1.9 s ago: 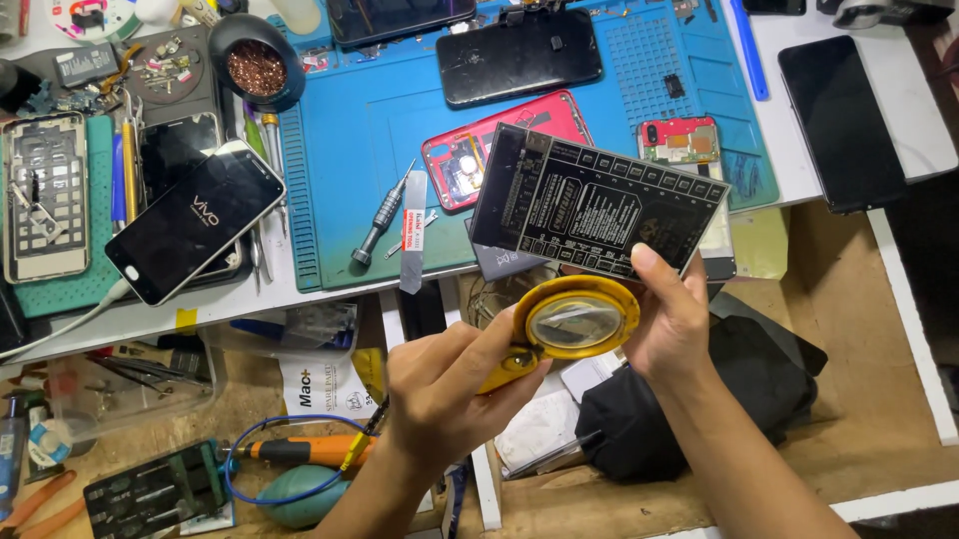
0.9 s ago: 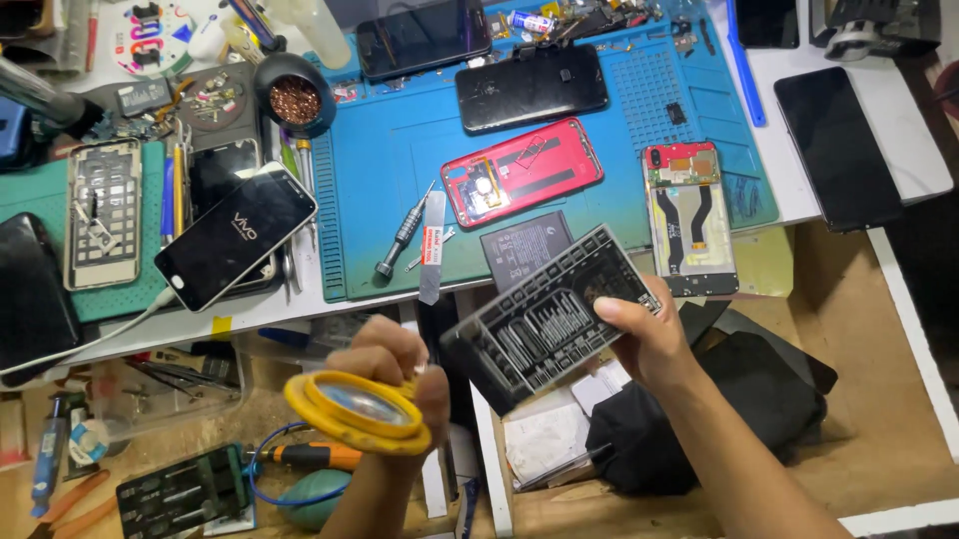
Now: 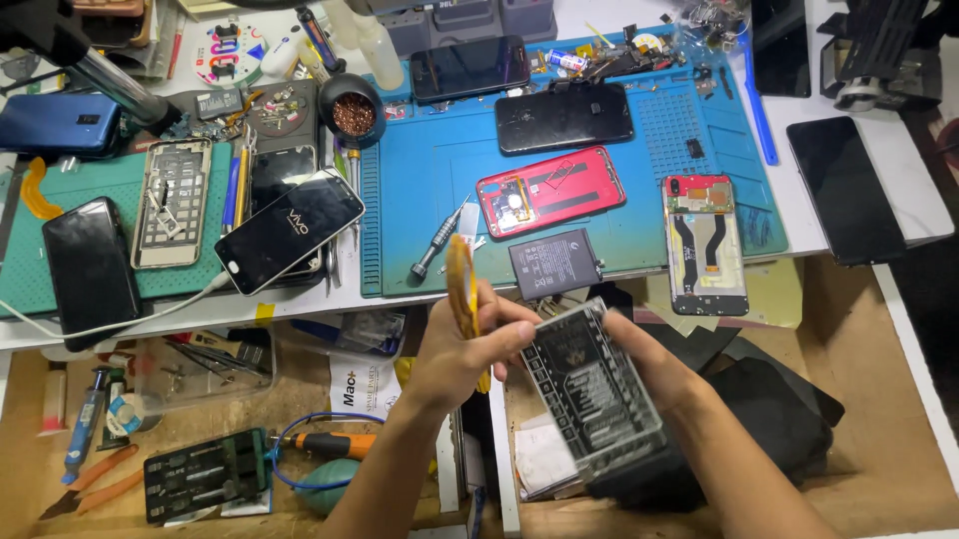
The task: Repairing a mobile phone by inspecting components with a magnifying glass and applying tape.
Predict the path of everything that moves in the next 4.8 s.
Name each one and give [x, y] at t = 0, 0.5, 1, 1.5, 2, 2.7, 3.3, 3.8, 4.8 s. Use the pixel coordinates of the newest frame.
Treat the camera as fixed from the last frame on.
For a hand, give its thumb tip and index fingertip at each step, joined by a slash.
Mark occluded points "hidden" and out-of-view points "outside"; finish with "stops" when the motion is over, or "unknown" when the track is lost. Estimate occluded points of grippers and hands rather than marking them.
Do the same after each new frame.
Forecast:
yellow magnifying glass: [465, 299] [396, 304] [412, 312] [422, 312] [441, 281] [592, 328] stops
black battery tester board: [593, 395] [557, 259] [572, 257] [587, 270] [617, 249] [589, 251] [578, 257] stops
left hand: [528, 328]/[480, 330] [455, 284]/[428, 313] [473, 294]/[445, 324] [485, 299]/[455, 327] [476, 304]/[422, 244] [590, 353]/[573, 299] stops
right hand: [589, 323]/[558, 337] [695, 308]/[573, 296] [681, 290]/[590, 307] [662, 298]/[577, 292] [658, 288]/[588, 304] [645, 283]/[566, 301] [643, 286]/[567, 311] [648, 284]/[560, 313] [651, 284]/[562, 315]

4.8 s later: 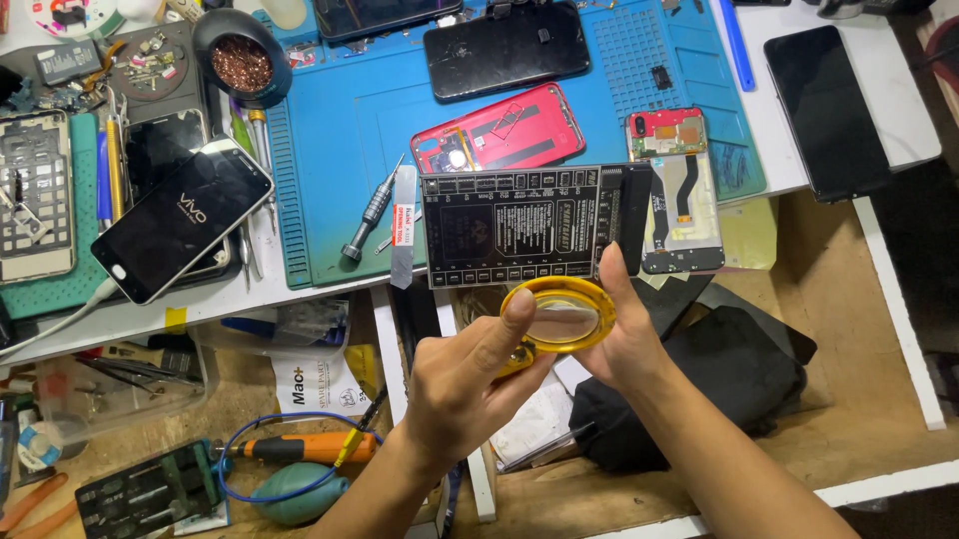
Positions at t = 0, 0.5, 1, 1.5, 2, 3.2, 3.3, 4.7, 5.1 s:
yellow magnifying glass: [547, 325] [544, 325] [537, 321] [532, 321] [523, 316] [513, 314] [514, 314] [498, 312] [490, 308]
black battery tester board: [533, 226] [537, 226] [544, 221] [553, 216] [562, 214] [579, 204] [579, 204] [588, 200] [594, 196]
left hand: [552, 342]/[516, 300] [548, 341]/[511, 301] [543, 341]/[502, 298] [540, 342]/[498, 297] [532, 337]/[486, 294] [523, 335]/[474, 294] [523, 335]/[473, 294] [513, 332]/[457, 292] [507, 329]/[447, 290]
right hand: [618, 250]/[519, 294] [619, 248]/[518, 293] [622, 245]/[523, 281] [628, 241]/[543, 249] [635, 239]/[552, 246] [647, 238]/[578, 215] [649, 238]/[583, 212] [660, 232]/[585, 212] [666, 233]/[575, 221]

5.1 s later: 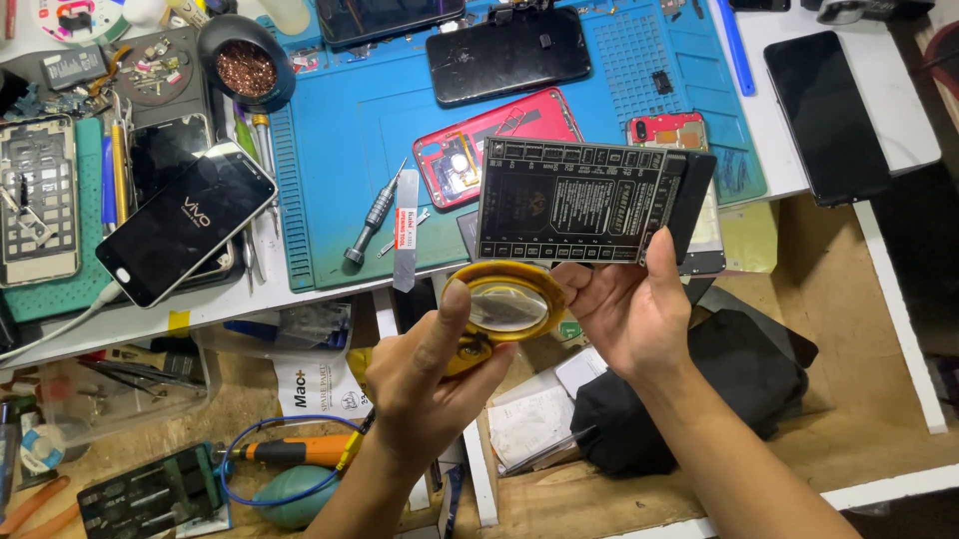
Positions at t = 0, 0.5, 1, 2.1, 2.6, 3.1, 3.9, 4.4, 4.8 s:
yellow magnifying glass: [491, 313] [483, 311] [338, 271] [542, 333] [507, 407] [530, 344] [330, 141] [331, 164] [331, 164]
black battery tester board: [595, 202] [597, 200] [587, 267] [301, 323] [243, 444] [237, 461] stops
black phone battery: [470, 235] [470, 235] [470, 235] [470, 235] [470, 235] [470, 235] [470, 235] [517, 230] [537, 285]
left hand: [508, 333]/[449, 295] [506, 330]/[444, 290] [385, 297]/[294, 223] [171, 373]/[183, 331] [167, 470]/[153, 465] [527, 400]/[494, 310] [350, 192]/[313, 146] [522, 278]/[530, 242] [517, 303]/[529, 279]
right hand: [667, 238]/[576, 226] [668, 236]/[576, 236] [655, 241]/[576, 221] [624, 289]/[510, 273] [502, 403]/[447, 364] [581, 394]/[522, 293] [706, 263]/[681, 268] [744, 248]/[698, 227] [643, 261]/[598, 235]

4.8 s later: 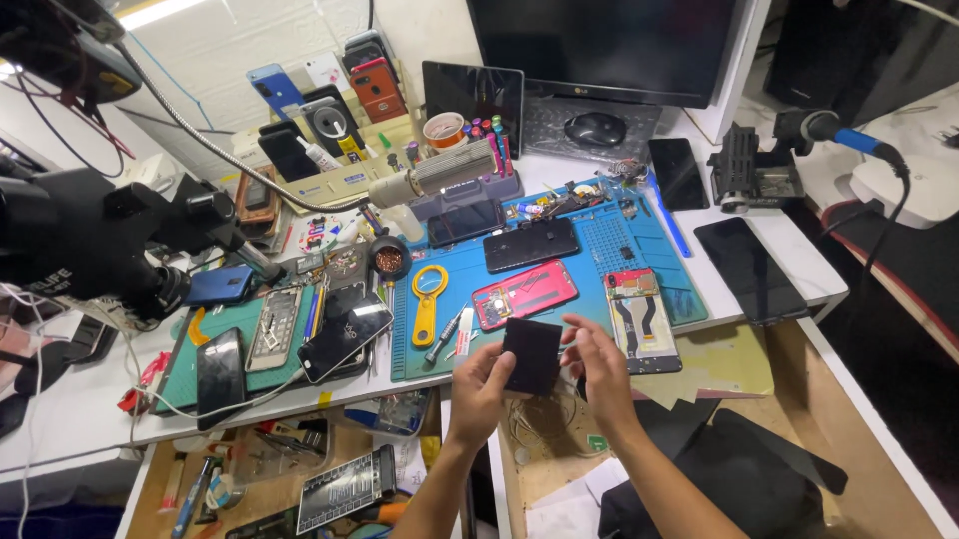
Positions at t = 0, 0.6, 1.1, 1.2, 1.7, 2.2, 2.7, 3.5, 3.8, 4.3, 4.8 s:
black phone battery: [532, 356] [532, 376] [510, 351] [506, 346] [523, 349] [486, 333] [578, 313] [646, 301] [677, 296] stops
opened phone with exposed internals: [641, 319] [641, 319] [641, 319] [641, 319] [634, 311] [640, 304] [633, 275] [635, 274] [635, 273] [627, 280] [595, 294]
left hand: [511, 355]/[521, 347] [530, 383]/[517, 427] [502, 363]/[515, 375] [501, 366]/[512, 375] [515, 370]/[508, 393] [478, 356]/[477, 381] [567, 332]/[573, 331] [592, 319]/[587, 323] [502, 327]/[500, 325] [499, 321]/[503, 323] [528, 334]/[523, 321]
right hand: [581, 333]/[562, 324] [537, 354]/[539, 372] [595, 316]/[604, 288] [605, 319]/[635, 278] [610, 352]/[650, 283] [618, 334]/[666, 279] [613, 318]/[688, 267] [604, 320]/[675, 269] [601, 320]/[671, 268] [599, 324]/[662, 271] [570, 338]/[626, 278]

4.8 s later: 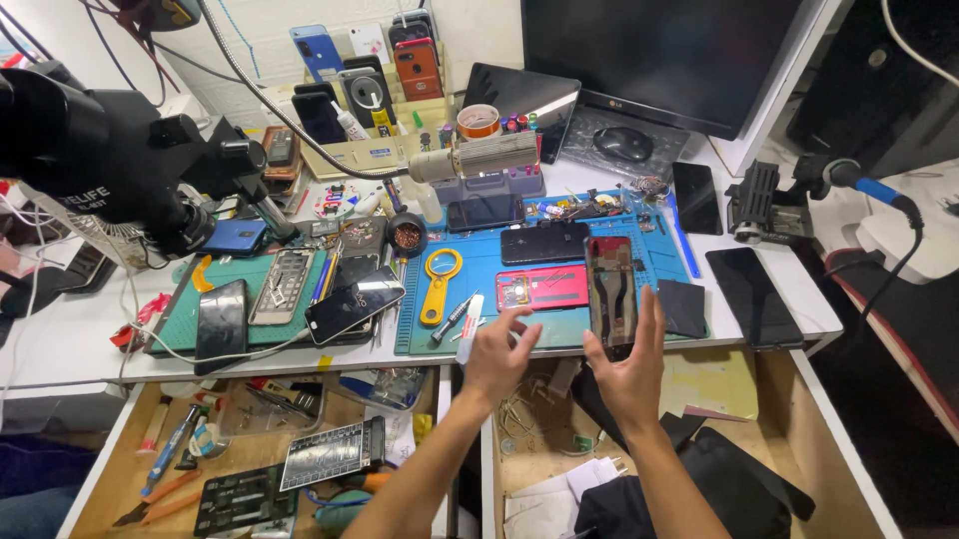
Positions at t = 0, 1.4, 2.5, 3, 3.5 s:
opened phone with exposed internals: [611, 296] [572, 353] [623, 330] [629, 331] [552, 377]
small silver screwdriver: [451, 319] [462, 308] hidden [585, 294] [585, 294]
left hand: [541, 326]/[537, 313] [478, 342]/[462, 335] [495, 318]/[486, 317] [567, 259]/[566, 242] [450, 315]/[445, 314]
right hand: [586, 333]/[649, 284] [569, 346]/[570, 329] [638, 339]/[654, 327] [640, 337]/[656, 324] [551, 364]/[544, 348]

